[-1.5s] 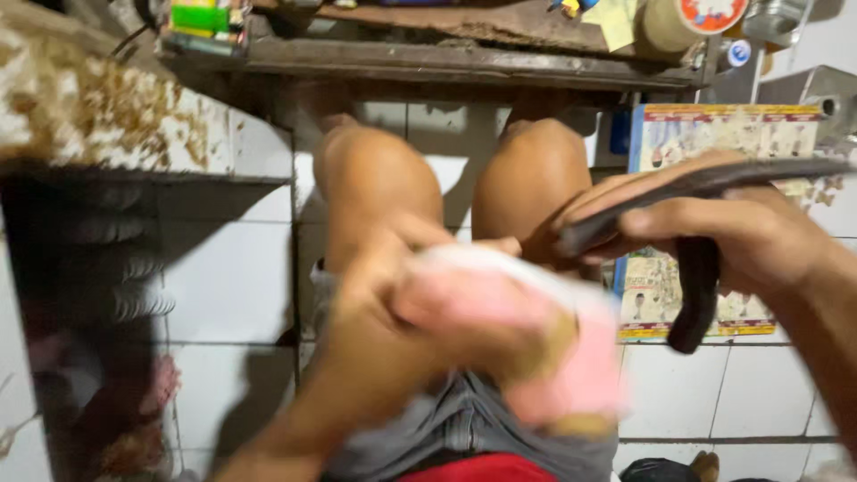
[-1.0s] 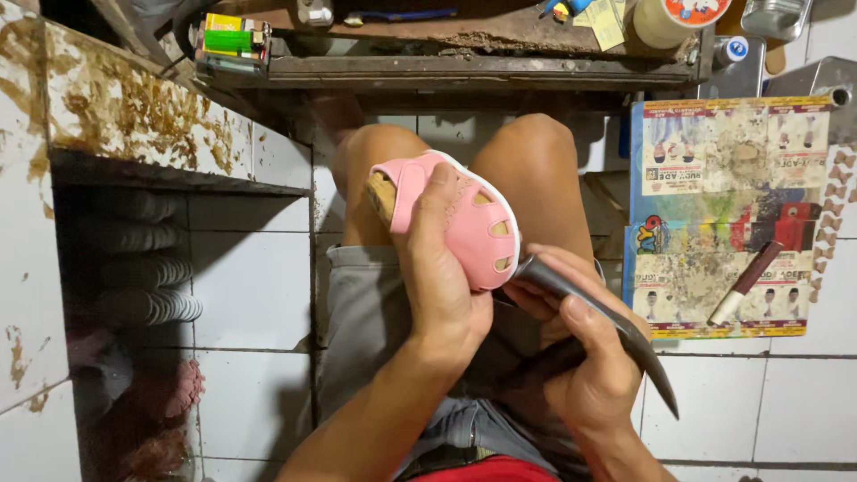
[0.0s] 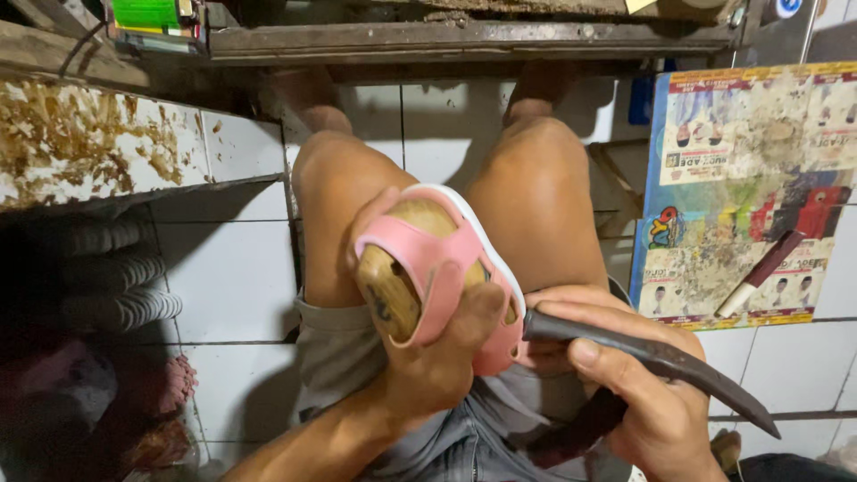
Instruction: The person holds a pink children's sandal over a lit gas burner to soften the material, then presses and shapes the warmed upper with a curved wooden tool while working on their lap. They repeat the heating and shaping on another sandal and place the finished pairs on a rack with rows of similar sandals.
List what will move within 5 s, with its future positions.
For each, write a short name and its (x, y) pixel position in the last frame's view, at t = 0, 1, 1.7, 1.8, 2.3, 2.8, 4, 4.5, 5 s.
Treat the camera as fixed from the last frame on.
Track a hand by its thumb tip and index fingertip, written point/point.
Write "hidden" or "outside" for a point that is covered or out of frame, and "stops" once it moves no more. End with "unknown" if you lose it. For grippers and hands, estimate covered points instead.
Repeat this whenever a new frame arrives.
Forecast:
pink child's sandal on a wooden last: (439, 278) (461, 321) (462, 322) (456, 328) (465, 324) (480, 337) (591, 412) (571, 469) (647, 352)
dark curved cobbler's hammer: (640, 364) (657, 341) (660, 309) (651, 325) (653, 341) (705, 287) (722, 269) stops
left hand: (485, 290)/(397, 211) (461, 302)/(467, 235) (474, 299)/(486, 243) (458, 298)/(479, 243) (486, 330)/(494, 262) (504, 390)/(503, 244) outside/(607, 307) outside/(621, 438) (599, 330)/(588, 207)
right hand: (581, 350)/(542, 315) (572, 343)/(546, 313) (564, 339)/(530, 315) (557, 349)/(525, 317) (579, 340)/(550, 308) (622, 286)/(585, 263) outside/(675, 293) outside/(575, 353) (566, 406)/(675, 427)

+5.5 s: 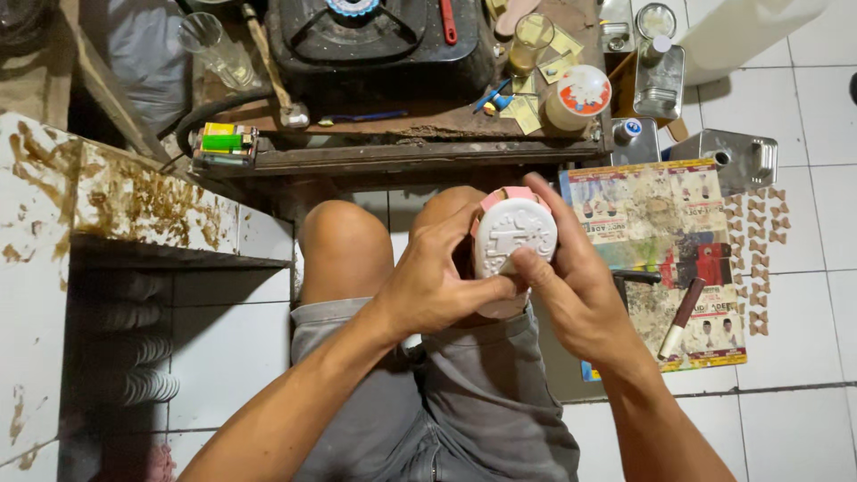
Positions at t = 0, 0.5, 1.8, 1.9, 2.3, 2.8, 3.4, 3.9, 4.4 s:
pink child's sandal on a wooden last: (513, 248) (503, 285) (485, 361) (482, 364) (482, 336) (483, 331) (478, 335) (486, 325) (604, 220)
left hand: (517, 287)/(517, 207) (502, 278)/(504, 260) (488, 382)/(453, 316) (483, 380)/(449, 322) (501, 351)/(438, 286) (496, 333)/(440, 299) (482, 322)/(435, 296) (491, 333)/(439, 293) (484, 325)/(446, 259)
right hand: (522, 255)/(537, 187) (512, 289)/(522, 229) (505, 397)/(540, 364) (504, 398)/(535, 367) (489, 381)/(531, 345) (475, 380)/(521, 340) (472, 383)/(519, 345) (477, 376)/(523, 329) (600, 237)/(625, 234)

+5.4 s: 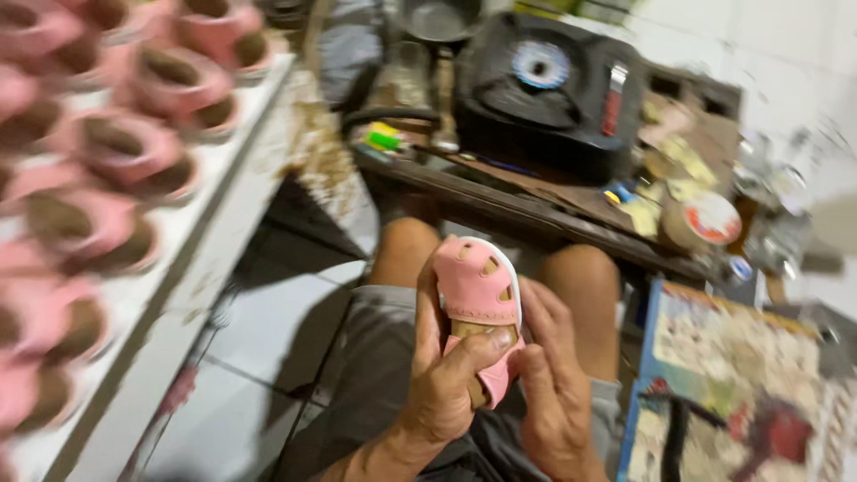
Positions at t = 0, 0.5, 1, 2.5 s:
pink child's sandal on a wooden last: (478, 315) outside outside hidden
left hand: (497, 336)/(463, 251) outside outside outside
right hand: (519, 353)/(525, 295) (281, 450)/(225, 347) (282, 269)/(277, 241) outside/(92, 18)

